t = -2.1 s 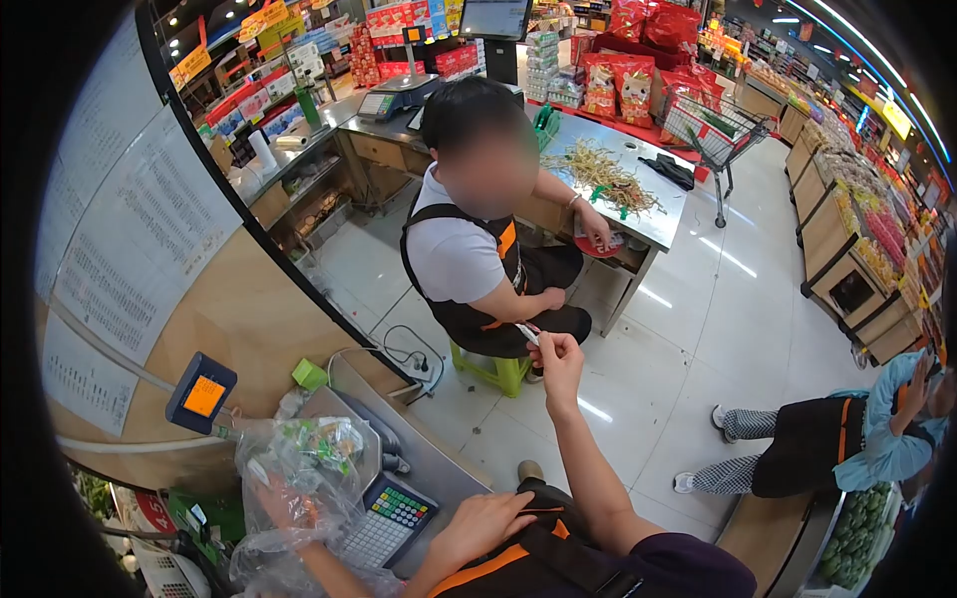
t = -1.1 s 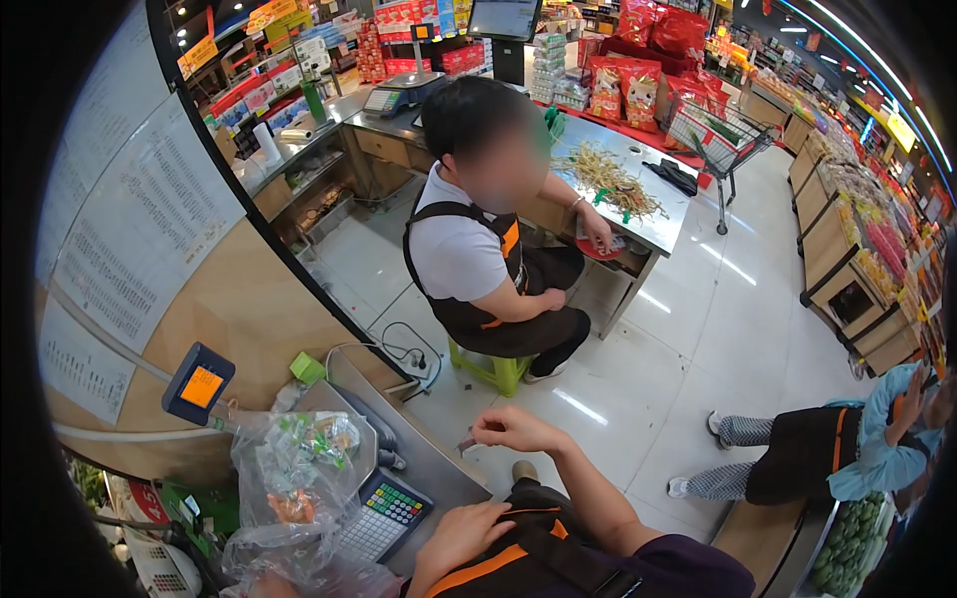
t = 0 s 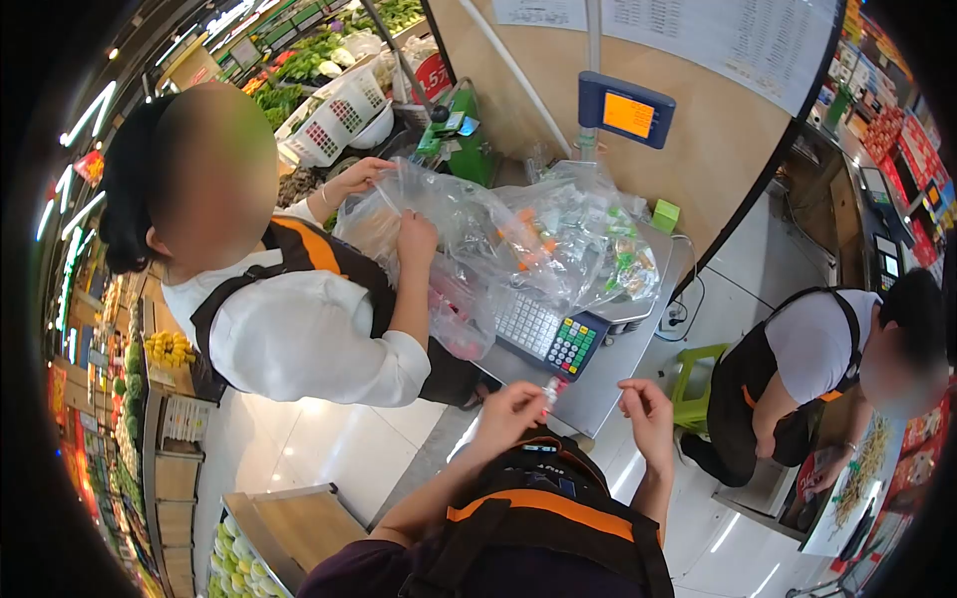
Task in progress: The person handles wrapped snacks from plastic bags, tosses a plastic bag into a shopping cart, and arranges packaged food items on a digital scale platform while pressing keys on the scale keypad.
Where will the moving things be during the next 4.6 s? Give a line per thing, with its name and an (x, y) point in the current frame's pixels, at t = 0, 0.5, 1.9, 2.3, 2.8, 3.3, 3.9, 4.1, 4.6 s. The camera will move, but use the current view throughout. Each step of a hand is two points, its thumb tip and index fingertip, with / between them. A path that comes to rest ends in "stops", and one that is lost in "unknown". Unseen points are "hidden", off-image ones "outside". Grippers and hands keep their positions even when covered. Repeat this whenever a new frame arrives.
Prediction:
large clear plastic bag: (561, 242) (561, 242) (561, 242) (561, 242) (561, 242) (580, 244) stops
bunch of green and white snack packets: (613, 251) (613, 251) (613, 251) (613, 251) (613, 251) (613, 251) (613, 251) (632, 267) (623, 260)
small red and white wrapped snack: (550, 393) (458, 316) hidden hidden hidden hidden hidden hidden hidden
left hand: (543, 399)/(544, 397) (459, 323)/(464, 323) (527, 318)/(529, 286) (576, 262)/(583, 239) (593, 282)/(585, 267) (619, 253)/(622, 227) (633, 259)/(639, 237) (637, 283)/(645, 239) (620, 271)/(631, 244)
right hand: (628, 391)/(622, 388) (601, 398)/(594, 398) (561, 298)/(582, 264) (611, 313)/(614, 290) (638, 364)/(638, 355) (649, 413)/(648, 404) (648, 418)/(648, 409) (648, 419)/(648, 410) (665, 326)/(693, 314)

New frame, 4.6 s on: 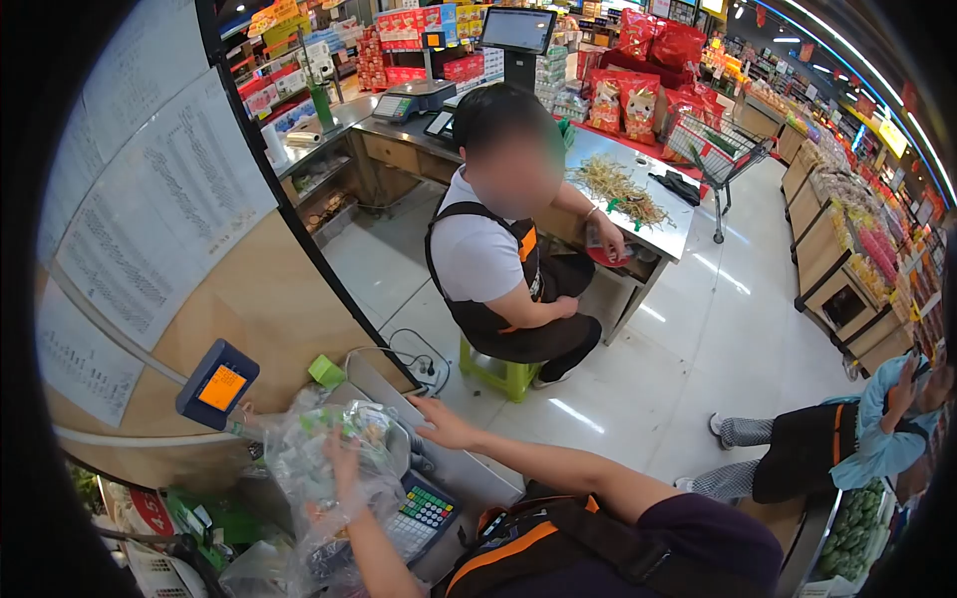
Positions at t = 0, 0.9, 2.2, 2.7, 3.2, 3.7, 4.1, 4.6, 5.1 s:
large clear plastic bag: (332, 466) (319, 472) (330, 487) (331, 492) (325, 483) (325, 479) (315, 485) (322, 497) (336, 482)
bunch of green and white snack packets: (351, 434) (343, 440) (328, 426) (329, 432) (335, 436) (333, 430) (318, 448) (365, 562) (392, 593)
left hand: (360, 443)/(338, 423) (345, 443)/(351, 435) (344, 430)/(318, 427) (334, 429)/(313, 428) (343, 432)/(320, 424) (344, 427)/(324, 423) (304, 463)/(297, 453) (340, 581)/(332, 560) outside/(356, 597)
right hand: (416, 430)/(411, 397) (375, 436)/(369, 425) (399, 426)/(394, 417) (401, 427)/(395, 418) (398, 427)/(393, 422) (397, 430)/(393, 424) (396, 424)/(392, 416) (406, 563)/(400, 566) (334, 485)/(328, 467)

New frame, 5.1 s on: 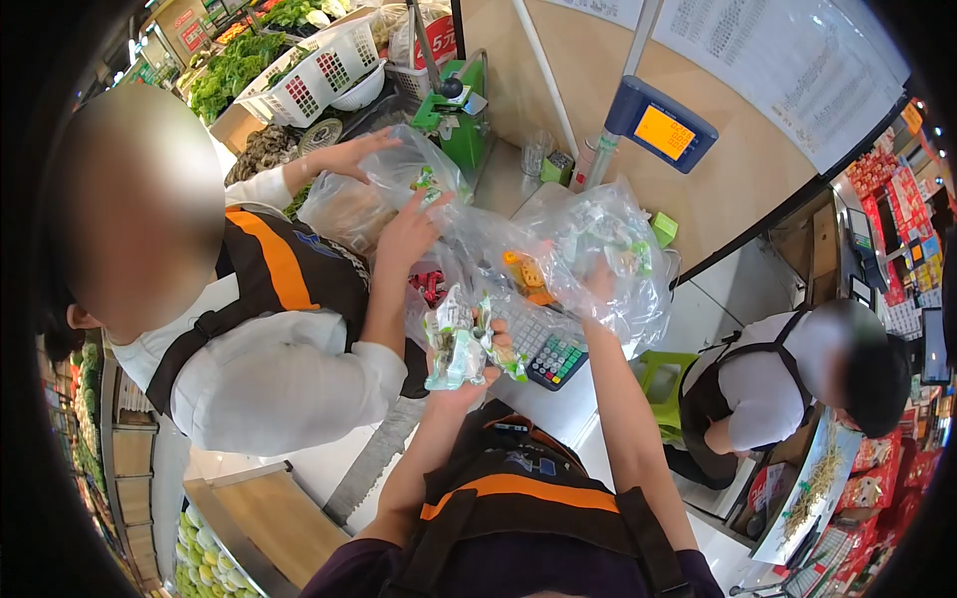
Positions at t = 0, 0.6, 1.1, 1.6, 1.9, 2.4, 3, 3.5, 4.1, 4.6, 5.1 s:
bunch of green and white snack packets: (467, 341) (474, 353) (487, 360) (479, 357) (481, 351) (524, 367) (512, 356) (465, 371) (457, 364) (440, 368) (442, 400)
small white snack packet: hidden hidden hidden hidden hidden hidden hidden hidden hidden (519, 308) (325, 172)
left hand: (434, 320)/(474, 312) (452, 333)/(477, 326) (470, 336)/(491, 332) (466, 327)/(483, 327) (455, 330)/(489, 318) (500, 349)/(526, 347) (492, 343)/(514, 337) (442, 358)/(473, 351) (429, 374)/(454, 364) (416, 384)/(436, 370) (360, 259)/(371, 242)
right hand: (577, 265)/(593, 256) (608, 268)/(625, 256) (609, 249)/(644, 231) (596, 261)/(611, 237) (580, 281)/(596, 266) (541, 345)/(553, 331) (534, 340)/(538, 314) (557, 256)/(578, 239) (578, 217)/(594, 211) (519, 312)/(520, 292) (332, 206)/(343, 166)

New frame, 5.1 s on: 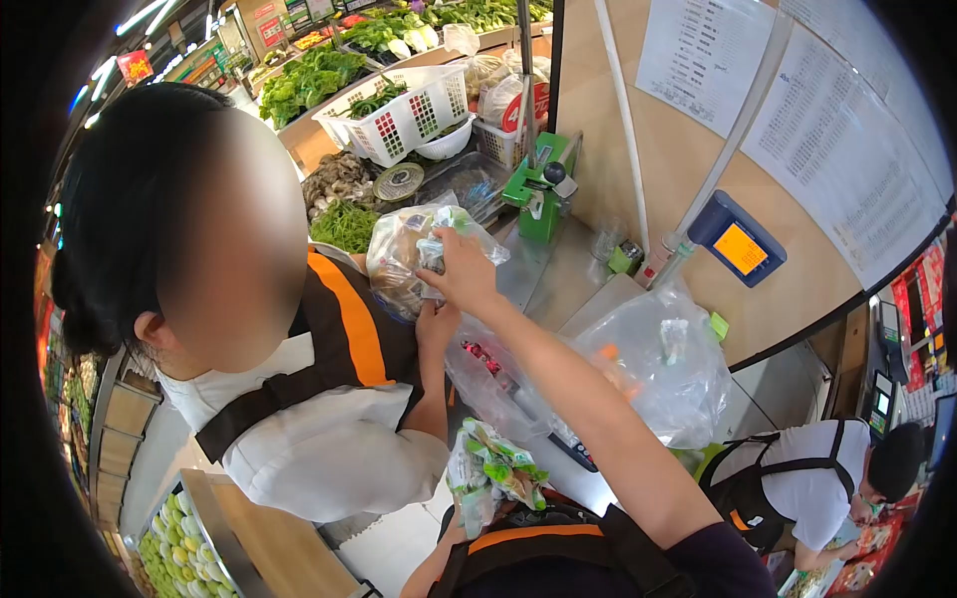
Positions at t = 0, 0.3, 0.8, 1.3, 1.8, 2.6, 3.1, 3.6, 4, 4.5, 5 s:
large clear plastic bag: (650, 366) (650, 366) (650, 366) (650, 366) (650, 366) (650, 366) (650, 366) (650, 366) (650, 366) (664, 426) (734, 563)
bunch of green and white snack packets: (490, 471) (490, 470) (468, 463) (505, 449) (531, 453) (554, 451) (595, 463) (564, 477) (556, 479) (516, 453) (633, 446)
orange snack packets: (610, 366) (610, 366) (610, 366) (598, 370) (622, 350) (606, 425) (624, 449) (593, 465) (573, 478) (525, 463) (630, 434)
small white snack packet: (435, 248) (441, 262) (477, 341) (477, 341) (477, 341) (477, 341) (477, 341) (477, 341) (477, 341) hidden hidden
left hand: (432, 322)/(445, 307) (419, 304)/(423, 286) (400, 296)/(439, 287) (459, 347)/(492, 344) (520, 479)/(541, 469) (543, 464)/(565, 446) (578, 491)/(577, 451) (521, 459)/(550, 469) (519, 469)/(550, 473) (511, 485)/(535, 482) (622, 474)/(642, 490)
right hand: (423, 272)/(440, 234) (416, 289)/(438, 237) (470, 318)/(476, 287) (605, 381)/(605, 369) (620, 367)/(637, 359) (606, 432)/(611, 420) (629, 475)/(663, 443) (591, 493)/(619, 454) (580, 541)/(631, 470) (696, 483)/(707, 465) (694, 591)/(703, 579)

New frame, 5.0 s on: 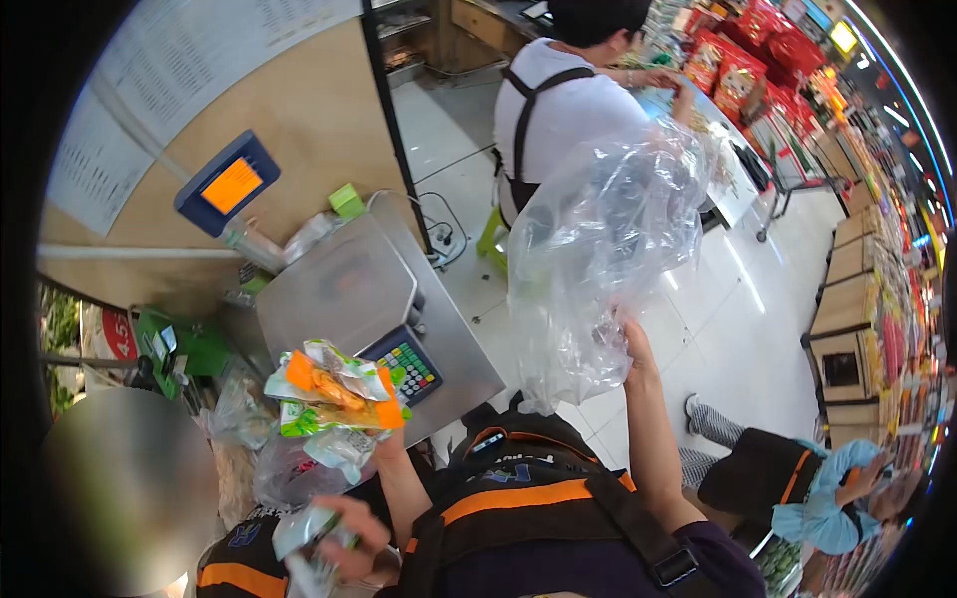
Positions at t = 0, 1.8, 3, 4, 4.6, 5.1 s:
large clear plastic bag: (598, 254) (554, 248) (665, 260) (505, 291) (478, 281) (632, 236)
bunch of green and white snack packets: (336, 407) (482, 345) (675, 349) (535, 323) (529, 317) (587, 343)
orange snack packets: (341, 392) (457, 310) (693, 326) hidden hidden (602, 343)
small silver-white snack packet: hidden hidden hidden (460, 260) (457, 271) (619, 252)
left hand: (370, 421)/(398, 401) (501, 375)/(501, 349) (666, 348)/(663, 330) (528, 327)/(533, 326) (519, 323)/(522, 326) (584, 328)/(581, 323)
right hand: (612, 313)/(603, 296) (514, 296)/(495, 284) (693, 296)/(696, 286) (490, 281)/(478, 269) (469, 278)/(462, 269) (626, 280)/(599, 261)

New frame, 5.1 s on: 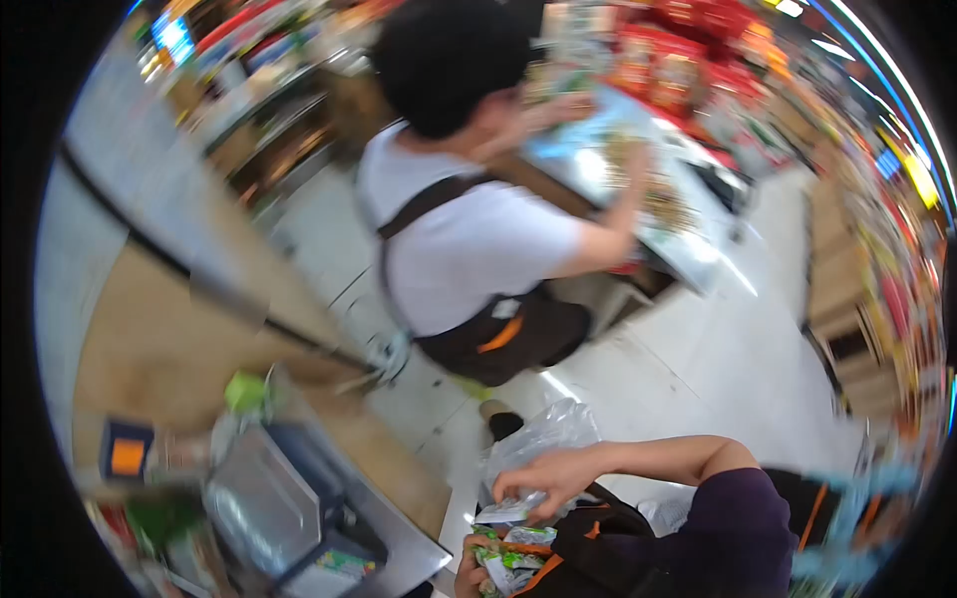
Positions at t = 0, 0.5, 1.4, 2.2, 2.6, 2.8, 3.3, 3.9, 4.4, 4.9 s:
large clear plastic bag: (541, 446) (761, 491) (868, 359) (891, 432) (882, 468) (870, 492) (873, 512) (897, 503) hidden hidden
bunch of green and white snack packets: (508, 561) (686, 533) (840, 384) (891, 399) (898, 424) (901, 440) (901, 475) (901, 490) (903, 489) (907, 474)
orange snack packets: (526, 556) (695, 537) (841, 395) (890, 408) (897, 432) (900, 447) (899, 482) (900, 496) (901, 494) (907, 476)
left hand: (499, 552)/(503, 528) (671, 520)/(667, 494) (845, 369)/(835, 373) (894, 392)/(890, 401) (901, 420)/(896, 429) (904, 437)/(898, 447) (904, 473)/(897, 480) (903, 488)/(898, 494) (905, 484)/(902, 487) (909, 472)/(906, 470)
right hand: (535, 516)/(494, 501) (729, 524)/(720, 498) (874, 397)/(873, 394) (886, 456)/(887, 454) (879, 486)/(879, 485) (868, 507)/(867, 507) (873, 521)/(872, 520) unknown

